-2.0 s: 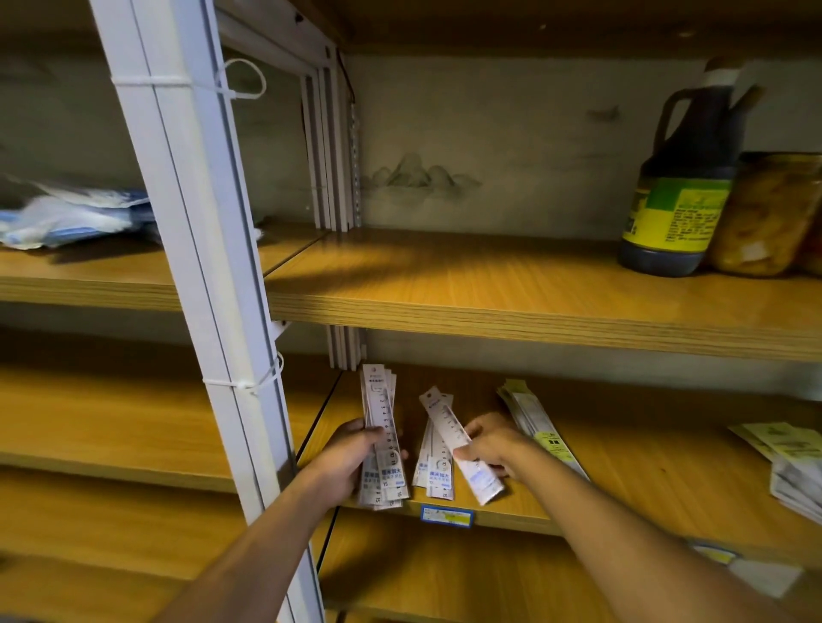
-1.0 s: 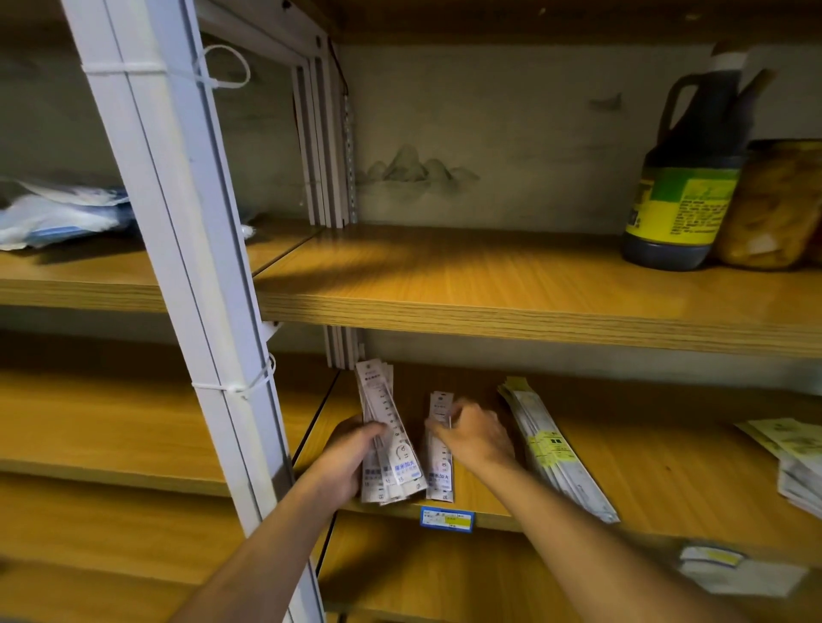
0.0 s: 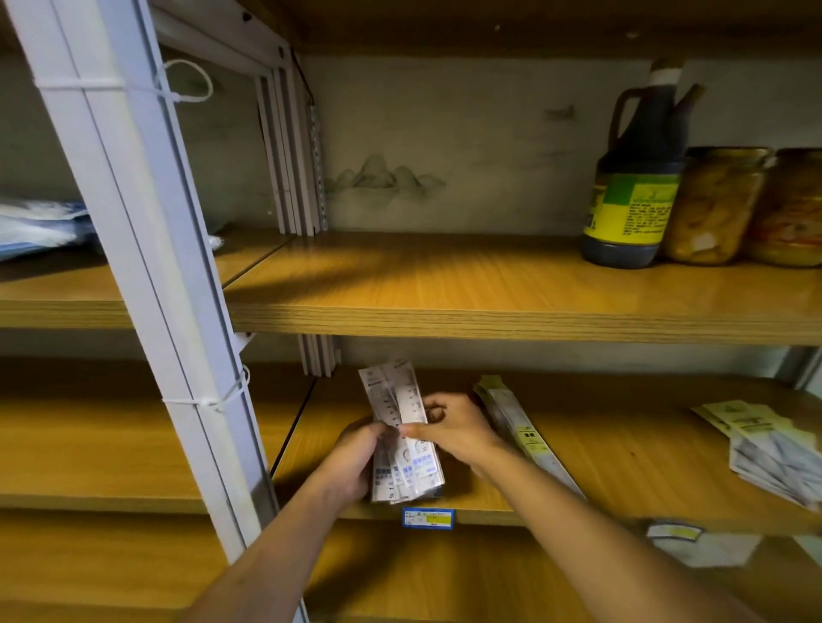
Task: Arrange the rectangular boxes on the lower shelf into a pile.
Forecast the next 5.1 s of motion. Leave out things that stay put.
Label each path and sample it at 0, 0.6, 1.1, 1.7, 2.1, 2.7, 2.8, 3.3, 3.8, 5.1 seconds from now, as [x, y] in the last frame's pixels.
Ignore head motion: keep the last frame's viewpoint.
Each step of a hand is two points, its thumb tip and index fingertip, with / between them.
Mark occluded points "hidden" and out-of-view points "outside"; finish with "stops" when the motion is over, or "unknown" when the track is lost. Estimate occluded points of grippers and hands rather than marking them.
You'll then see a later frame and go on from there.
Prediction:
stack of white packaged rulers: [402, 433] [362, 437] [354, 444] [397, 422] [418, 403] [421, 413] [423, 411] [427, 411] [398, 408] [408, 448]
white packaged ruler: [423, 455] [423, 455] [441, 447] [402, 416] hidden hidden hidden hidden hidden hidden
left hand: [393, 426]/[406, 426] [363, 427]/[371, 418] [358, 435]/[364, 428] [401, 419]/[397, 406] [409, 406]/[424, 399] [428, 429]/[420, 400] [431, 425]/[423, 400] [436, 426]/[426, 394] [416, 423]/[401, 403] [383, 453]/[390, 430]
right hand: [402, 431]/[412, 409] [410, 445]/[435, 423] [442, 461]/[444, 436] [397, 432]/[408, 406] [416, 426]/[424, 395] [427, 454]/[422, 427] [426, 453]/[426, 422] [431, 445]/[426, 425] [422, 449]/[431, 416] [436, 436]/[430, 431]

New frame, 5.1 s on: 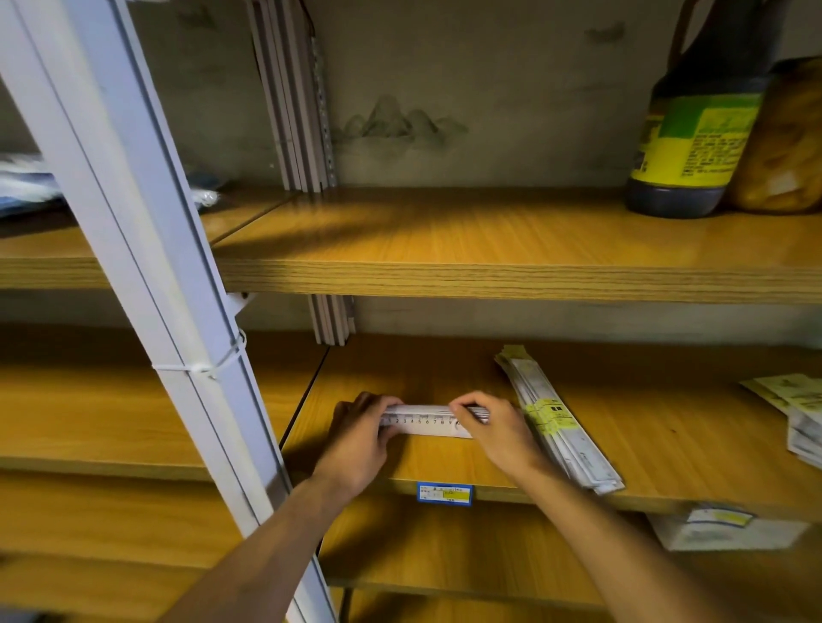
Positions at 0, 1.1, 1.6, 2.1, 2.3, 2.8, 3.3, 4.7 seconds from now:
stack of white packaged rulers: [424, 420] [405, 422] [435, 404] [441, 402] [443, 413] stops
stack of yellow-labelled packaged rulers: [550, 416] [550, 416] [550, 416] [550, 416] [550, 416] [550, 416] [572, 409] [658, 419]
left hand: [397, 424]/[405, 401] [382, 420]/[396, 397] [415, 412]/[420, 397] [433, 410]/[437, 394] [436, 414]/[443, 407] [440, 377]/[434, 363] [543, 407]/[551, 400] [628, 378]/[624, 381]
right hand: [453, 408]/[448, 402] [423, 424]/[416, 399] [429, 401]/[435, 397] [435, 398]/[440, 407] [442, 414]/[443, 412] [479, 378]/[491, 366] [557, 417]/[565, 391] [671, 368]/[662, 361]

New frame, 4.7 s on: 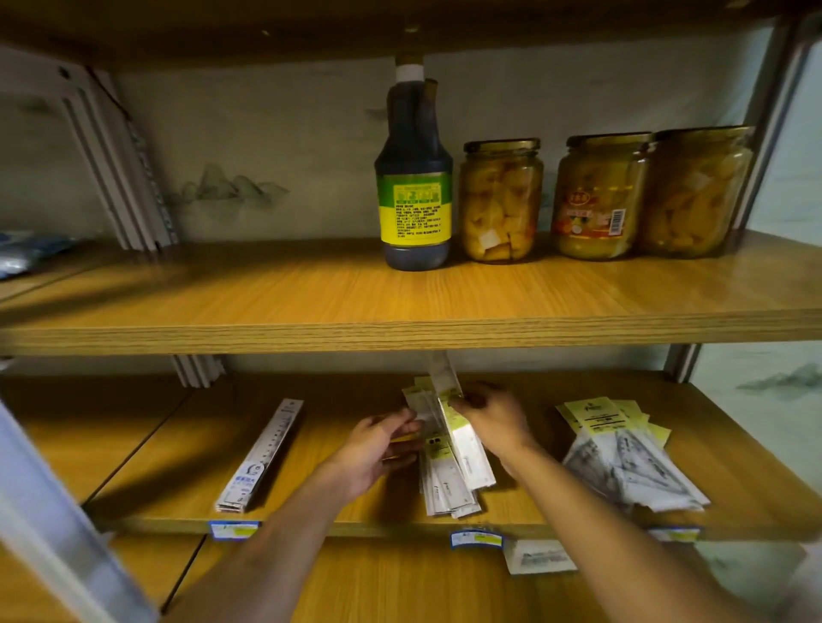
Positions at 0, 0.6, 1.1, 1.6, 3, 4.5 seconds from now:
stack of yellow-labelled packaged rulers: [438, 448] [380, 431] [358, 449] [373, 451] [363, 460] [382, 445]
left hand: [409, 412]/[417, 414] [375, 414]/[386, 407] [363, 434]/[363, 426] [379, 436]/[375, 429] [374, 455]/[375, 437] [381, 437]/[387, 418]
right hand: [450, 400]/[453, 393] [401, 416]/[413, 412] [439, 450]/[457, 445] [465, 435]/[468, 427] [457, 459]/[467, 443] [400, 436]/[420, 427]

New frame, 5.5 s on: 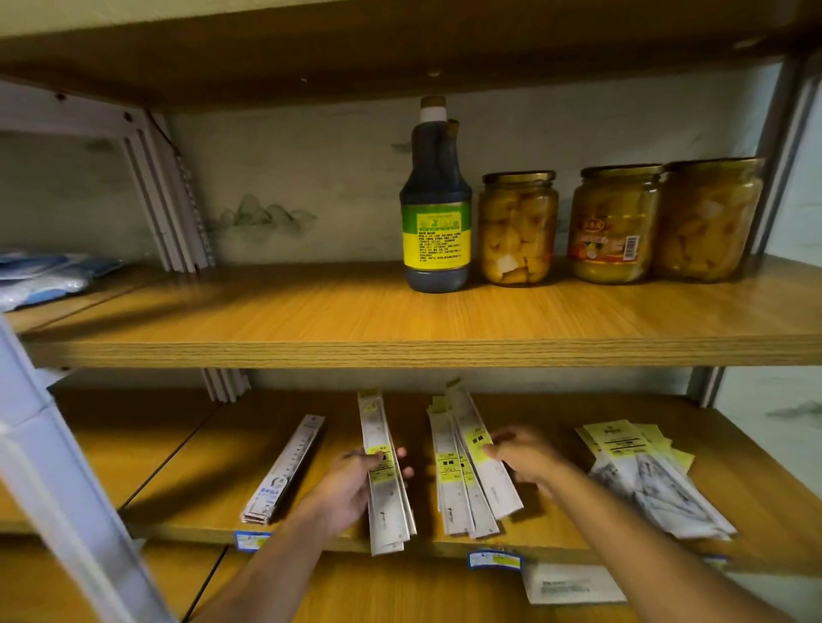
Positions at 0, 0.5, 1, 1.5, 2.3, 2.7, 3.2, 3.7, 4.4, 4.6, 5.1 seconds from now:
stack of yellow-labelled packaged rulers: [383, 468] [409, 465] [367, 463] [381, 469] [415, 465] [411, 465] [408, 470] [378, 475] [391, 475] [406, 475] [390, 472]
yellow-labelled packaged ruler: hidden hidden hidden hidden hidden hidden hidden [467, 467] [455, 445] [417, 460] hidden
left hand: [382, 458]/[386, 450] [416, 452]/[415, 443] [376, 461]/[375, 438] [393, 471]/[390, 446] [413, 447]/[415, 443] [414, 449]/[410, 447] [417, 452]/[413, 445] [385, 463]/[386, 445] [393, 458]/[397, 442] [400, 446]/[415, 450] [392, 459]/[399, 442]
right hand: [483, 447]/[483, 439] [415, 464]/[419, 450] [442, 460]/[460, 441] [474, 472]/[479, 462] [421, 463]/[430, 450] [418, 460]/[425, 447] [412, 464]/[417, 454] [459, 468]/[478, 447] [450, 443]/[457, 427] [409, 466]/[417, 445] [416, 453]/[432, 445]

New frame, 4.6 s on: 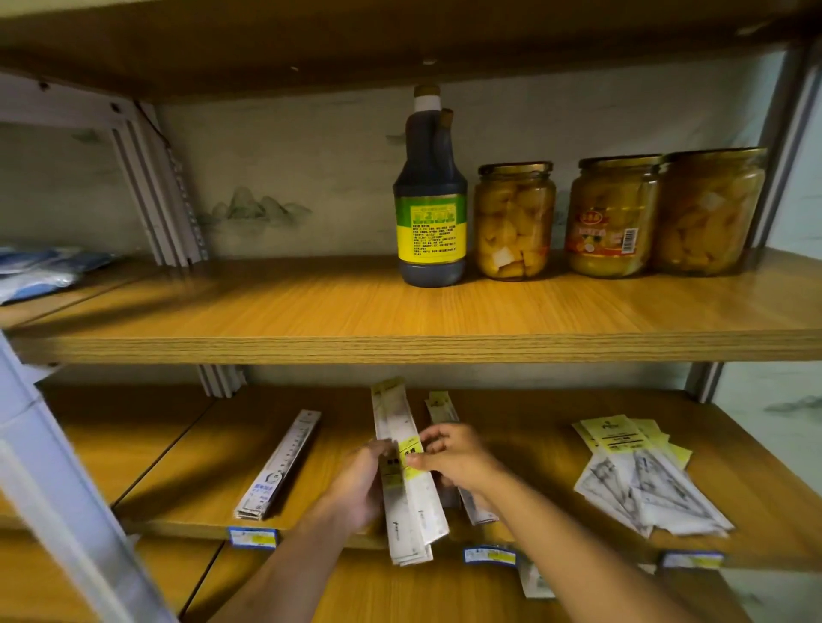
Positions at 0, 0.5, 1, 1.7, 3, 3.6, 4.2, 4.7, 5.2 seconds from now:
stack of yellow-labelled packaged rulers: [401, 471] [385, 468] [359, 475] [395, 464] [388, 475] [414, 455] [382, 470] [381, 473] [386, 475]
yellow-labelled packaged ruler: hidden hidden hidden hidden [497, 477] [497, 477] [497, 477] [487, 455] [491, 461]
yellow-labelled packaged ruler: hidden hidden hidden [486, 492] [481, 462] [427, 440] hidden hidden hidden
yellow-labelled packaged ruler: hidden [461, 461] [467, 458] [436, 440] hidden hidden hidden hidden hidden
left hand: [395, 442]/[410, 446] [387, 454]/[394, 438] [362, 460]/[373, 442] [399, 449]/[408, 434] [393, 466]/[393, 439] [408, 446]/[412, 423] [381, 460]/[384, 437] [380, 461]/[385, 438] [384, 462]/[392, 439]
right hand: [405, 462]/[413, 441] [411, 449]/[428, 440] [460, 475]/[473, 446] [434, 448]/[437, 425] [478, 467]/[476, 458] [419, 450]/[423, 428] [453, 450]/[462, 438] [471, 464]/[482, 441] [487, 471]/[495, 458]

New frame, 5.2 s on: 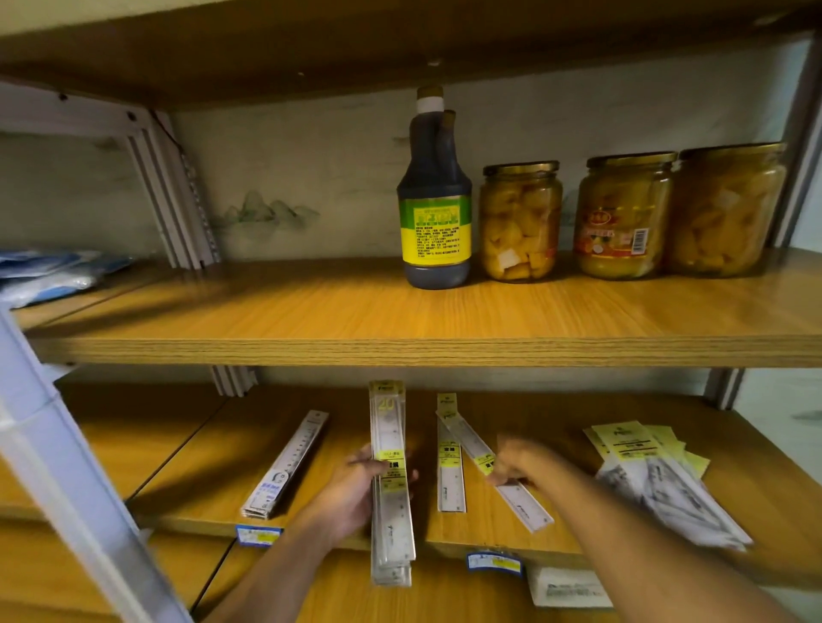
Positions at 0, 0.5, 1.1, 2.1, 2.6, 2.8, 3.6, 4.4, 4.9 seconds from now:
stack of yellow-labelled packaged rulers: [390, 478] [385, 475] [419, 470] [385, 474] [395, 477] [423, 470] [447, 419] [450, 432] [435, 431]
yellow-labelled packaged ruler: [450, 456] [450, 456] [450, 456] [460, 464] [441, 438] [435, 449] hidden hidden hidden
yellow-labelled packaged ruler: [491, 468] [488, 460] [431, 462] hidden hidden hidden hidden hidden hidden
left hand: [388, 464]/[397, 442] [383, 463]/[392, 440] [411, 451]/[421, 437] [384, 460]/[387, 439] [396, 466]/[396, 448] [418, 459]/[424, 445] [450, 419]/[453, 405] [456, 401]/[464, 387] [418, 411]/[408, 399]
right hand: [494, 476]/[502, 463] [501, 469]/[511, 455] [420, 455]/[431, 445] [486, 488]/[484, 457] [447, 453]/[447, 430] [426, 470]/[429, 445] [456, 440]/[468, 397] [443, 471]/[448, 448] [473, 468]/[477, 429]

